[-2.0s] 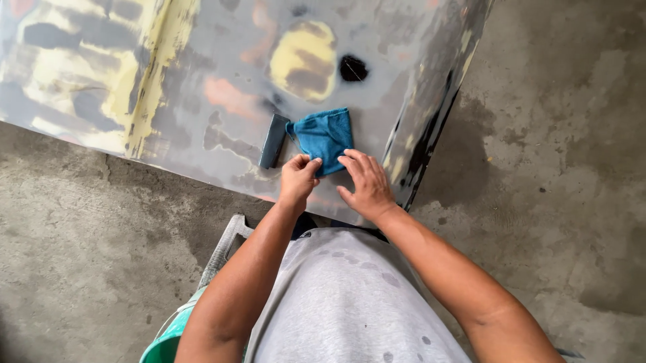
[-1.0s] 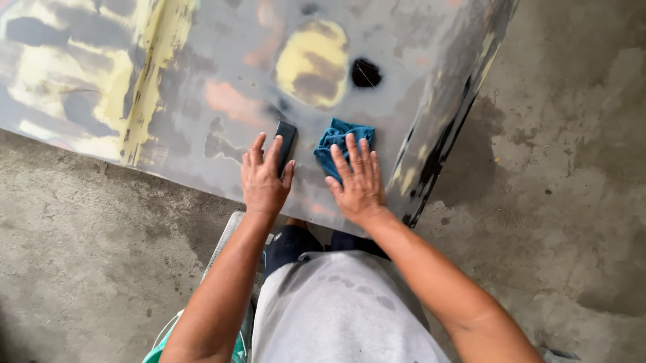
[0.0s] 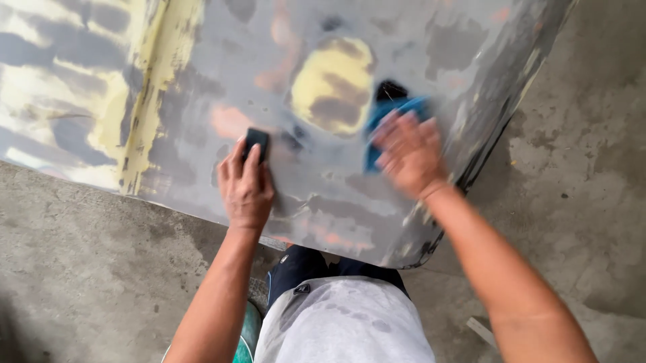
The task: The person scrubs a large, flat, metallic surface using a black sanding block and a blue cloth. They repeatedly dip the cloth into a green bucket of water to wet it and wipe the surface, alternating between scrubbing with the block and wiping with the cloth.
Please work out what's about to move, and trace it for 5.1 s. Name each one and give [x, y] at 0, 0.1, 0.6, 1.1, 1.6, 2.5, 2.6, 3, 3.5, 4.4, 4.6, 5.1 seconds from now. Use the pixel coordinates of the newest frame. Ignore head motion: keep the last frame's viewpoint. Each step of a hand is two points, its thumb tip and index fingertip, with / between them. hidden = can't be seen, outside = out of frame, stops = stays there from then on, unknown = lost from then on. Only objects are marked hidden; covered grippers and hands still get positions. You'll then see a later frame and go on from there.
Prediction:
blue cloth: [397, 131] [446, 88] [436, 84] [444, 84] [446, 84] [438, 84] [437, 84] [434, 81] [311, 223] [411, 223] [411, 223] [406, 187]
black sanding block: [254, 152] [304, 140] [318, 140] [391, 173] [410, 182] [379, 219] [325, 179] [333, 212] [228, 209] [360, 243] [343, 227] [306, 203]
left hand: [260, 161]/[254, 142] [303, 159]/[304, 137] [316, 158]/[317, 135] [382, 186]/[391, 166] [399, 196]/[413, 178] [371, 232]/[383, 219] [317, 193]/[323, 172] [324, 225]/[332, 208] [239, 216]/[227, 205] [354, 250]/[362, 235] [328, 236]/[344, 219] [303, 213]/[306, 197]
right hand: [385, 155]/[379, 132] [420, 109]/[432, 76] [409, 106]/[422, 68] [418, 102]/[457, 66] [423, 101]/[449, 65] [418, 100]/[442, 65] [418, 104]/[440, 67] [415, 102]/[440, 63] [315, 249]/[300, 231] [397, 231]/[417, 213] [397, 231]/[418, 212] [390, 203]/[398, 175]

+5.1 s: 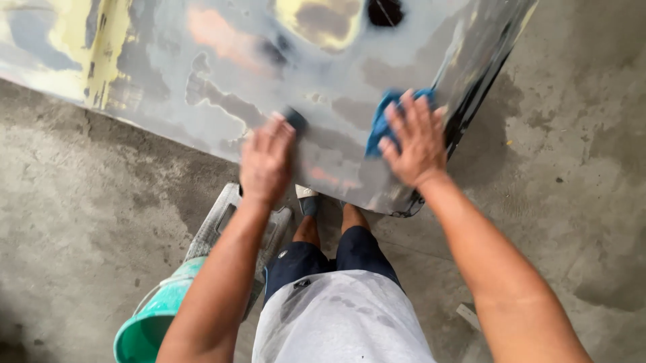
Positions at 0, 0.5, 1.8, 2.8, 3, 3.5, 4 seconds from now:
blue cloth: [400, 121] [404, 45] [399, 43] [316, 33] [245, 120] [282, 90] [198, 31]
black sanding block: [288, 129] [259, 83] [336, 157] [203, 155] [185, 178] [252, 182] [192, 153]
left hand: [284, 145]/[288, 123] [260, 105]/[257, 82] [327, 173]/[334, 153] [214, 169]/[200, 153] [197, 183]/[180, 170] [250, 195]/[246, 176] [196, 171]/[192, 152]
right hand: [382, 142]/[391, 105] [383, 67]/[398, 25] [380, 66]/[393, 25] [299, 68]/[305, 16] [241, 150]/[223, 113] [275, 122]/[265, 82] [198, 66]/[184, 17]

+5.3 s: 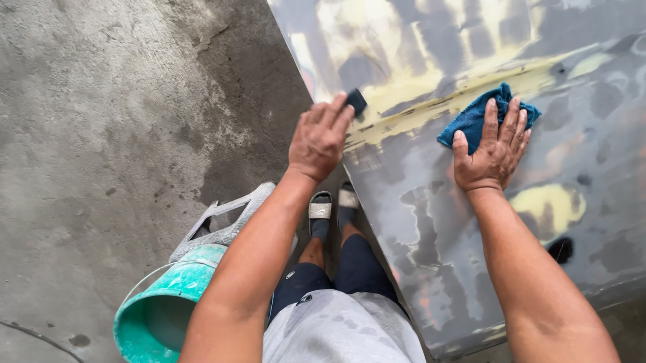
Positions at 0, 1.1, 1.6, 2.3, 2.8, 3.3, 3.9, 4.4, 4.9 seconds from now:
blue cloth: [490, 119] [409, 93] outside outside outside outside outside outside outside
black sanding block: [347, 110] [299, 73] [356, 94] [320, 11] [336, 38] [356, 62] [325, 37] [298, 15] [323, 4]
left hand: [344, 128]/[354, 110] [304, 87]/[298, 67] [347, 115]/[355, 94] [311, 28]/[318, 11] [328, 48]/[334, 36] [337, 71]/[351, 54] [350, 127]/[357, 108] [294, 32]/[294, 16] [320, 28]/[328, 3]
right hand: [457, 133]/[493, 98] [393, 121]/[387, 86] outside outside outside outside [272, 26]/outside [478, 25]/outside [478, 29]/outside

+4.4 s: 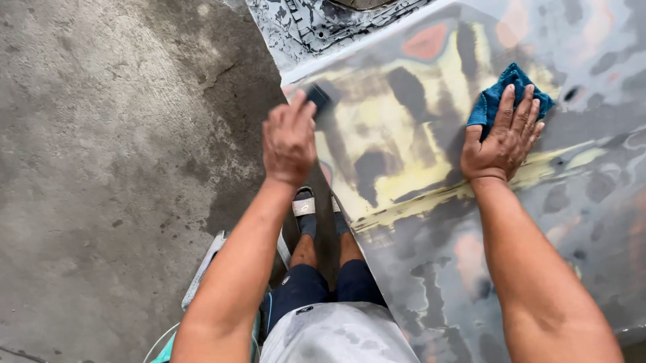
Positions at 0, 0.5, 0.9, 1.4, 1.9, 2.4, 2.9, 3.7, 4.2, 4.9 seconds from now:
blue cloth: [510, 101] [512, 109] [462, 130] [461, 131] [470, 128] [471, 131] [470, 132] [409, 240] [479, 275] [480, 336]
black sanding block: [312, 105] [336, 97] [379, 154] [399, 156] [410, 133] [418, 141] [391, 201] [324, 153] [390, 234] [409, 285]
left hand: [306, 119]/[308, 106] [332, 116]/[340, 97] [365, 162]/[374, 153] [385, 164]/[399, 154] [395, 148]/[411, 135] [395, 151]/[416, 136] [377, 206]/[394, 193] [322, 165]/[325, 151] [380, 243]/[393, 232] [405, 294]/[413, 285]
right hand: [475, 122]/[513, 85] [475, 127]/[515, 93] [436, 159]/[449, 117] [433, 161]/[449, 118] [444, 156]/[461, 115] [448, 158]/[459, 120] [441, 157]/[460, 118] [395, 256]/[400, 232] [453, 277]/[484, 265] [459, 340]/[478, 327]

